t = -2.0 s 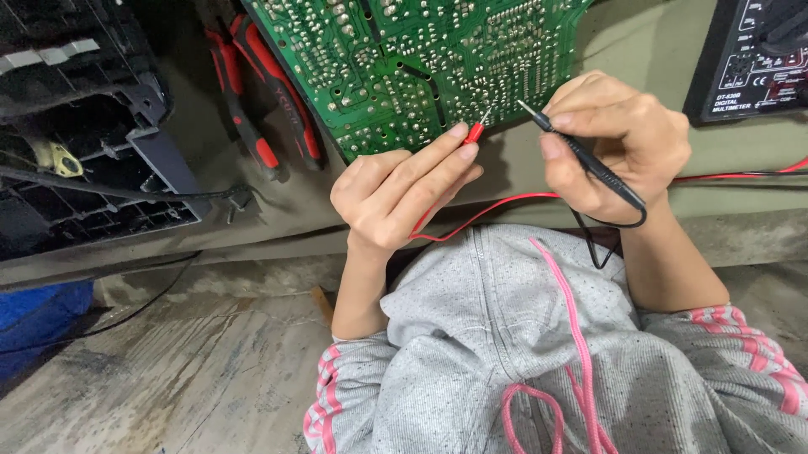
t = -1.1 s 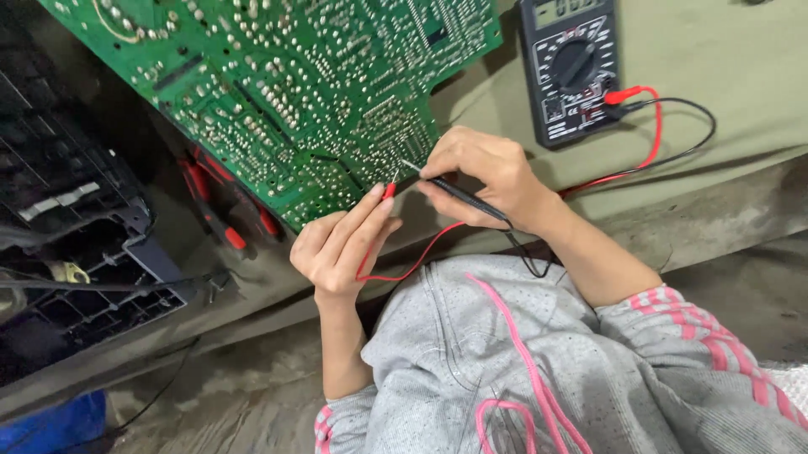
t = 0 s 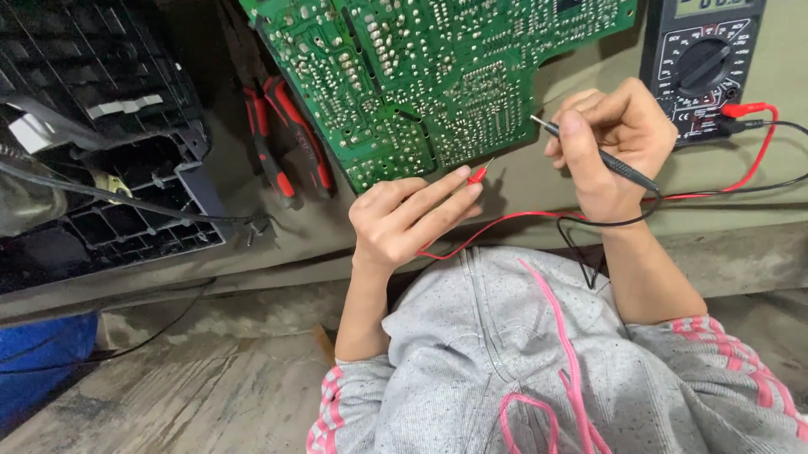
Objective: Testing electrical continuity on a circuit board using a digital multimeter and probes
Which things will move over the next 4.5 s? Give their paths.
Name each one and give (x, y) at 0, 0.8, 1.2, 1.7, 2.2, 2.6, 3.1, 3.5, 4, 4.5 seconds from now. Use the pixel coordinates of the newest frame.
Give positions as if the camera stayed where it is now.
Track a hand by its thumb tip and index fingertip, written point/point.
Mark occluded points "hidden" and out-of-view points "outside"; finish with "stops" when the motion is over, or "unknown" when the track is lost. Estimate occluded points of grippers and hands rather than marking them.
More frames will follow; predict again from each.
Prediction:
red multimeter probe: (452, 206) (458, 191) (459, 190) (476, 174) (469, 173) stops
black multimeter probe: (602, 156) (589, 161) (586, 162) (586, 162) (582, 154) (579, 153) (576, 156) stops
left hand: (475, 194)/(472, 186) (466, 181)/(478, 175) (469, 178)/(480, 170) (493, 164)/(495, 151) (484, 162)/(484, 152) (484, 158)/(488, 147) stops
right hand: (570, 106)/(588, 133) (561, 115)/(569, 158) (559, 113)/(570, 161) (558, 117)/(565, 151) (541, 115)/(557, 145) (539, 112)/(563, 149) (537, 115)/(570, 153) (535, 117)/(561, 149) stops

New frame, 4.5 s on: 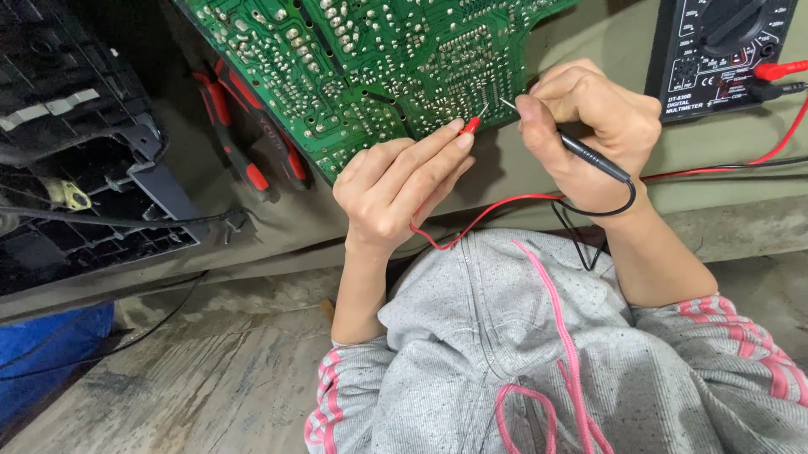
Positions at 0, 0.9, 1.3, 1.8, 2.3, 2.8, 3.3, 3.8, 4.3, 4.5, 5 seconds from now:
red multimeter probe: (443, 166) (436, 176) (408, 171) (395, 162) (398, 160) (399, 158) (417, 127) stops
black multimeter probe: (571, 144) (552, 149) (521, 144) (515, 130) (515, 124) stops
left hand: (466, 146)/(464, 136) (459, 166)/(454, 149) (428, 156)/(421, 145) (417, 144)/(408, 133) (418, 140)/(411, 133) (421, 139)/(412, 127) (440, 96)/(432, 81) (439, 98)/(433, 87) stops
right hand: (522, 95)/(550, 134) (505, 121)/(538, 108) (476, 112)/(502, 107) (474, 101)/(491, 94) (477, 91)/(495, 87) (477, 86)/(495, 92) (485, 86)/(502, 92) (486, 82)/(509, 91) (483, 82)/(506, 90) stops

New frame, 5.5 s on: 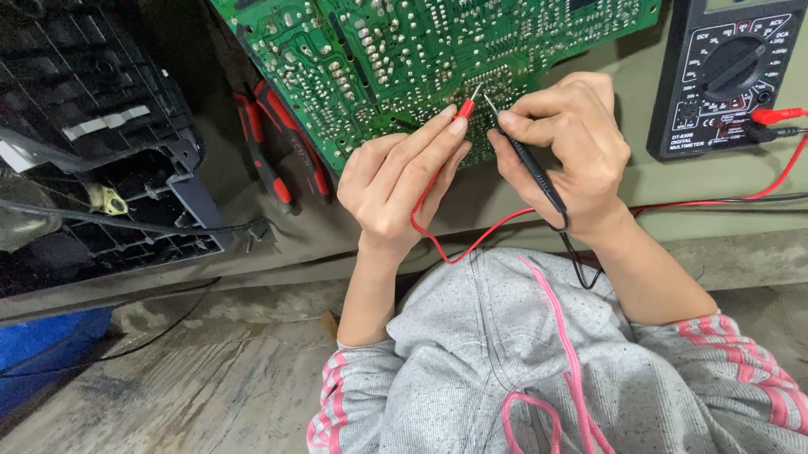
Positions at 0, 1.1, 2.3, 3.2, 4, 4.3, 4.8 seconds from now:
left hand: (460, 133)/(459, 122) (462, 134)/(461, 123) (462, 133)/(461, 123) (461, 136)/(460, 125) (461, 136)/(460, 125) (460, 135)/(460, 124) (467, 146)/(463, 138)

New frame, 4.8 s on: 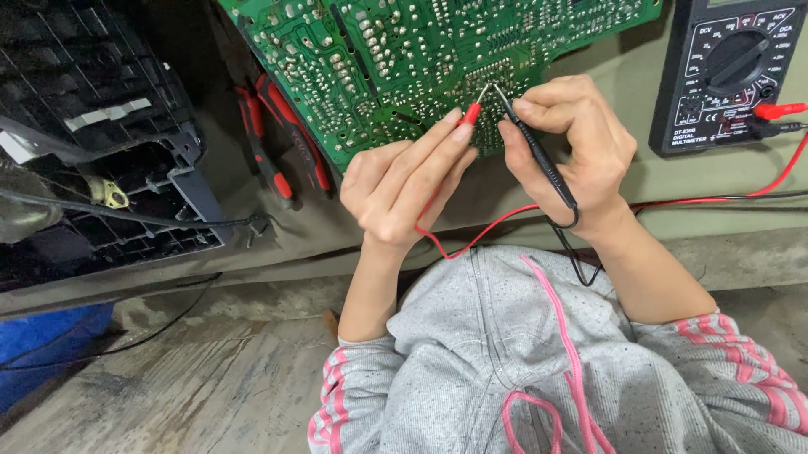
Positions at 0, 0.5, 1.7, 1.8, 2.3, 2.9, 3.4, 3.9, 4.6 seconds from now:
red multimeter probe: (448, 159) (331, 243) (346, 230) (347, 230) (333, 242) (388, 224) (393, 214) stops
black multimeter probe: (538, 151) (536, 176) (505, 195) (499, 197) (507, 194) (519, 183) (505, 186) stops
left hand: (467, 138)/(462, 129) (333, 240)/(336, 225) (383, 212)/(363, 212) (381, 208)/(360, 208) (357, 237)/(354, 225) (430, 206)/(407, 197) (432, 194)/(411, 187) stops
right hand: (507, 118)/(525, 119) (504, 144)/(526, 134) (475, 145)/(501, 182) (468, 149)/(499, 187) (458, 149)/(500, 168) (487, 134)/(518, 175) (475, 141)/(509, 182) stops

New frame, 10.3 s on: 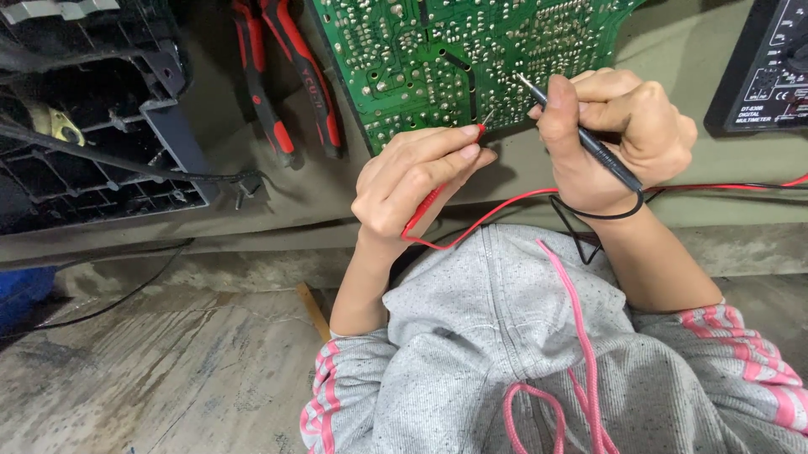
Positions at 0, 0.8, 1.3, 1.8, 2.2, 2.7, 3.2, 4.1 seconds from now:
red multimeter probe: (443, 178) (449, 165) (456, 150) stops
left hand: (490, 156)/(471, 151) (503, 135)/(479, 130) (506, 121)/(488, 115) (502, 123)/(488, 118) stops

